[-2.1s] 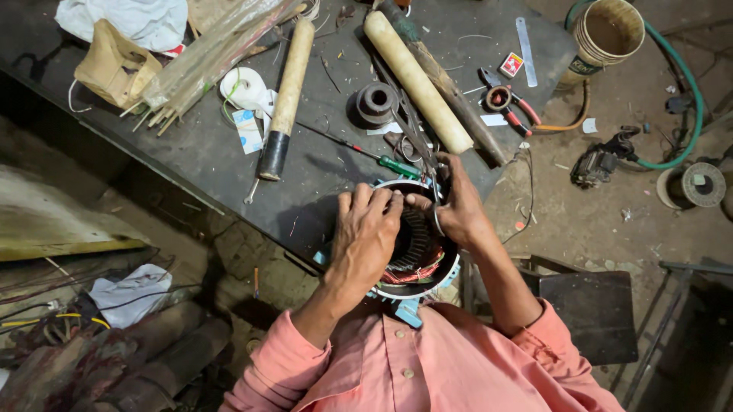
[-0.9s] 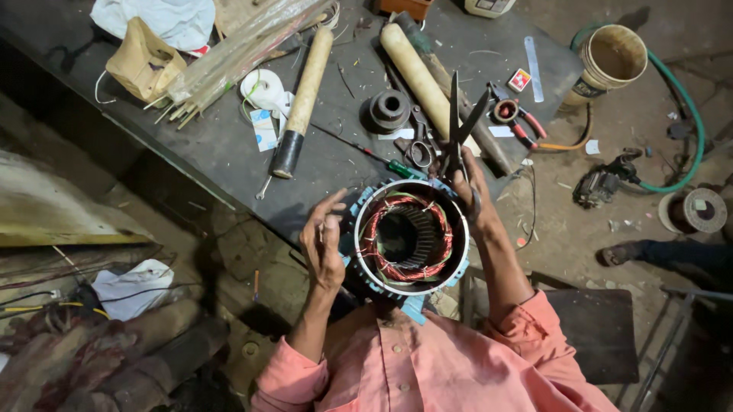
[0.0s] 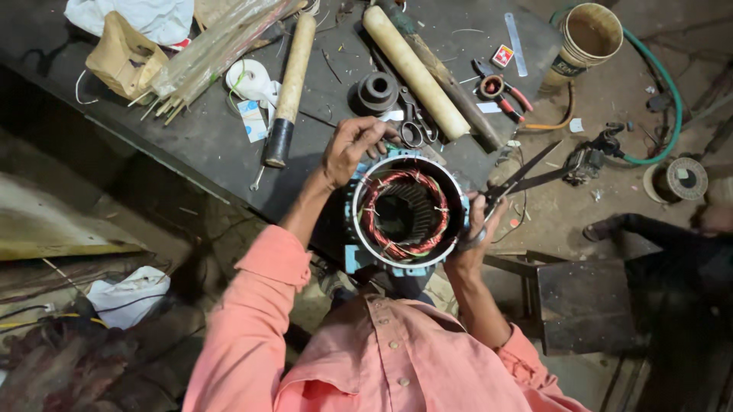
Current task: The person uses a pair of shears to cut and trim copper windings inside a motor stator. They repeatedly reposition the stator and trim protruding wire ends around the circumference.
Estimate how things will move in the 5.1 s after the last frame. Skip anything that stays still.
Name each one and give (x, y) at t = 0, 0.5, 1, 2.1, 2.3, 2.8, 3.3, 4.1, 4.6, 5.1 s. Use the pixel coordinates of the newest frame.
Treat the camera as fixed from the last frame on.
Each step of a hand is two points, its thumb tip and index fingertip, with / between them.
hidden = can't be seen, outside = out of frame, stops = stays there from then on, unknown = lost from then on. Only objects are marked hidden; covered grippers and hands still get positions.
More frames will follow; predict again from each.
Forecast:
large metal shears: (499, 195) (525, 188) (495, 185) (487, 172) (485, 166) (490, 176) (505, 174) (501, 180) (498, 179) (499, 175)
left hand: (388, 117)/(403, 127) (416, 175)/(416, 143) (421, 146)/(409, 134) (404, 158)/(396, 157) (396, 170)/(394, 151) (394, 161)/(410, 134) (385, 181)/(416, 132) (398, 166)/(406, 143) (391, 172)/(403, 154) (386, 170)/(406, 134)
right hand: (483, 188)/(485, 181) (491, 201)/(512, 178) (474, 215)/(497, 181) (475, 208)/(497, 166) (472, 206)/(499, 161) (478, 216)/(503, 175) (489, 214)/(516, 173) (485, 221)/(511, 179) (485, 219)/(508, 178) (484, 214)/(509, 173)

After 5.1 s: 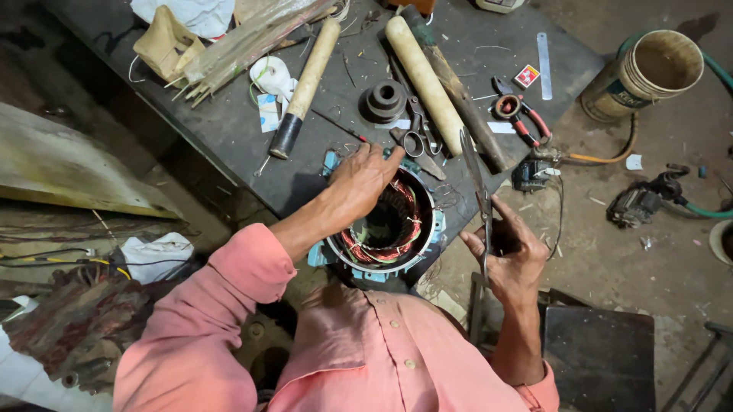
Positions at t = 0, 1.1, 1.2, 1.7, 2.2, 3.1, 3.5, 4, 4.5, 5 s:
motor stator with copper windings in blue housing: (381, 222) (379, 218) (380, 217) (380, 217) (382, 219) (365, 203) (367, 203) (367, 204) (365, 205) (376, 210)
large metal shears: (482, 197) (486, 207) (486, 205) (468, 215) (435, 195) (428, 189) (438, 198) (420, 179) (414, 175) (444, 130)
left hand: (375, 176)/(399, 143) (392, 194)/(396, 158) (393, 191)/(398, 153) (361, 183)/(365, 164) (364, 208)/(361, 179) (351, 199)/(342, 182) (338, 200)/(335, 181) (341, 202)/(337, 182) (338, 199)/(335, 180) (355, 194)/(359, 166)
right hand: (461, 234)/(494, 197) (463, 243)/(495, 207) (463, 240)/(496, 204) (455, 257)/(483, 204) (445, 240)/(447, 183) (452, 226)/(439, 177) (477, 228)/(482, 200) (435, 213)/(429, 189) (417, 202)/(419, 185) (427, 177)/(455, 121)

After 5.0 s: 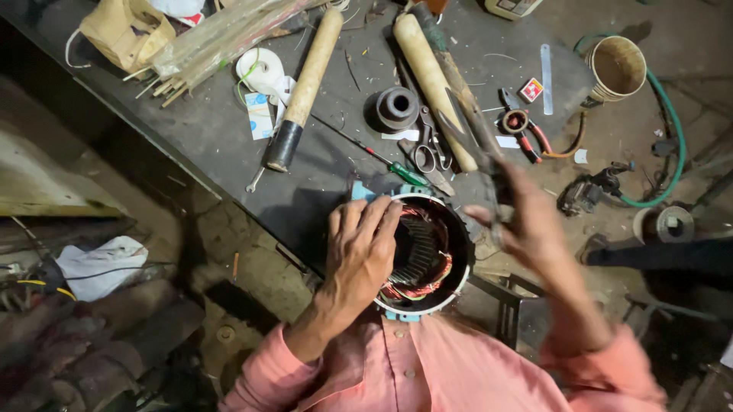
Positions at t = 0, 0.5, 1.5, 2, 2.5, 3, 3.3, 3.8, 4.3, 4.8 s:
large metal shears: (483, 162) (438, 163) (434, 173) (437, 171) (435, 172) (429, 165) (430, 163) (431, 164) (432, 163) (517, 203)
left hand: (388, 229)/(394, 200) (406, 226)/(407, 201) (424, 212)/(409, 210) (410, 215)/(403, 209) (406, 235)/(407, 208) (405, 233)/(408, 203) (399, 227)/(402, 201) (401, 227)/(406, 202) (404, 225)/(408, 201) (408, 232)/(412, 199)
right hand: (465, 211)/(494, 153) (413, 210)/(454, 156) (406, 217)/(435, 157) (407, 212)/(437, 160) (409, 207)/(439, 162) (411, 205)/(437, 164) (411, 202)/(439, 162) (409, 204)/(437, 165) (408, 201)/(440, 156) (488, 235)/(517, 189)

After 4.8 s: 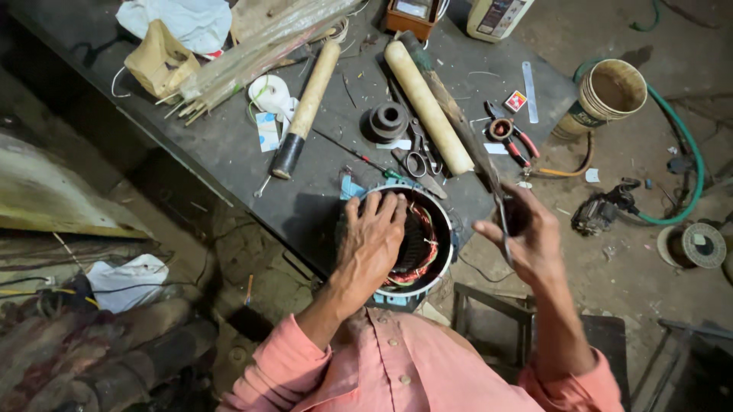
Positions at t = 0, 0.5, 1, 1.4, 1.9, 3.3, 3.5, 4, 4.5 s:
large metal shears: (498, 195) (472, 234) (473, 244) (462, 237) (464, 244) (451, 223) (445, 219) (441, 215) (437, 209)
left hand: (395, 223)/(399, 193) (374, 233)/(381, 200) (375, 238)/(379, 201) (375, 242)/(379, 208) (374, 241)/(380, 207) (374, 245)/(379, 210) stops
right hand: (472, 226)/(498, 183) (496, 282)/(489, 223) (496, 290)/(495, 229) (478, 277)/(486, 235) (485, 279)/(493, 254) (470, 266)/(489, 235) (460, 260)/(468, 226) (461, 250)/(464, 222) (464, 232)/(456, 213)

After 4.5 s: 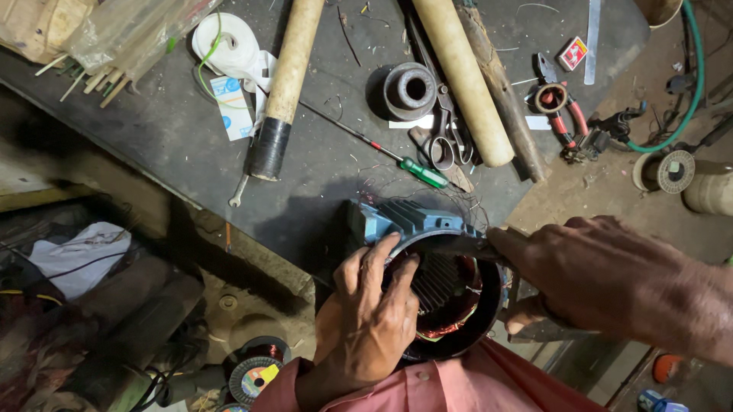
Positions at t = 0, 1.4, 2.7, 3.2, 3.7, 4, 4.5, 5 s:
large metal shears: (486, 250) (481, 246) (595, 234) (458, 188) (463, 179) (468, 182) (475, 197) (499, 201)
left hand: (407, 289)/(411, 258) (368, 282)/(361, 254) (376, 282)/(382, 253) (416, 277)/(431, 240) (427, 269)/(437, 233) (419, 266)/(430, 232) (413, 253)/(431, 227) (382, 318)/(347, 261)
right hand: (527, 297)/(509, 254) (530, 291)/(531, 265) (594, 300)/(597, 215) (430, 253)/(474, 177) (437, 236)/(460, 175) (442, 233)/(464, 171) (435, 241)/(462, 176) (479, 238)/(475, 163)

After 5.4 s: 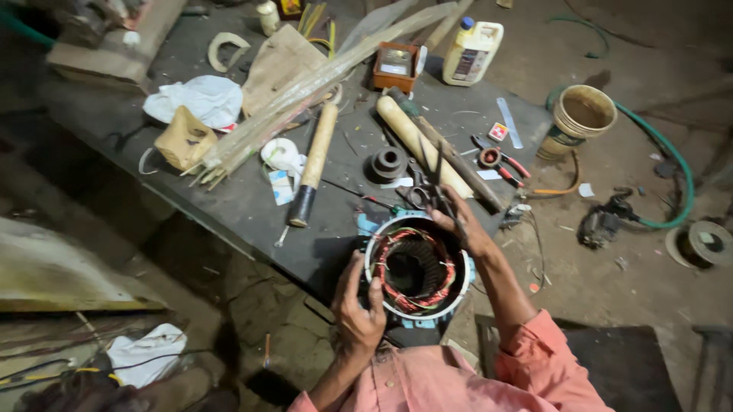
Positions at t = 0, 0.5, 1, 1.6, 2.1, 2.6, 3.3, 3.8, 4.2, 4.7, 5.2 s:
large metal shears: (439, 192) (443, 192) (490, 242) (524, 236) (508, 226) (515, 227) (426, 214) (417, 205) (421, 204) stops
left hand: (376, 278)/(360, 257) (374, 264)/(363, 241) (387, 223)/(387, 205) (393, 227)/(387, 225) (410, 233)/(412, 217) (454, 248)/(474, 224) (386, 248)/(378, 241) (413, 235)/(409, 232) (423, 221)/(412, 230) (408, 246)/(410, 238) (414, 277)/(409, 251)
right hand: (416, 206)/(416, 180) (418, 211)/(422, 183) (463, 236)/(484, 224) (485, 252)/(520, 229) (476, 245)/(507, 212) (481, 249)/(515, 218) (429, 239)/(434, 205) (419, 227)/(428, 185) (400, 240)/(426, 179) (400, 241)/(429, 184) (401, 240)/(430, 187)

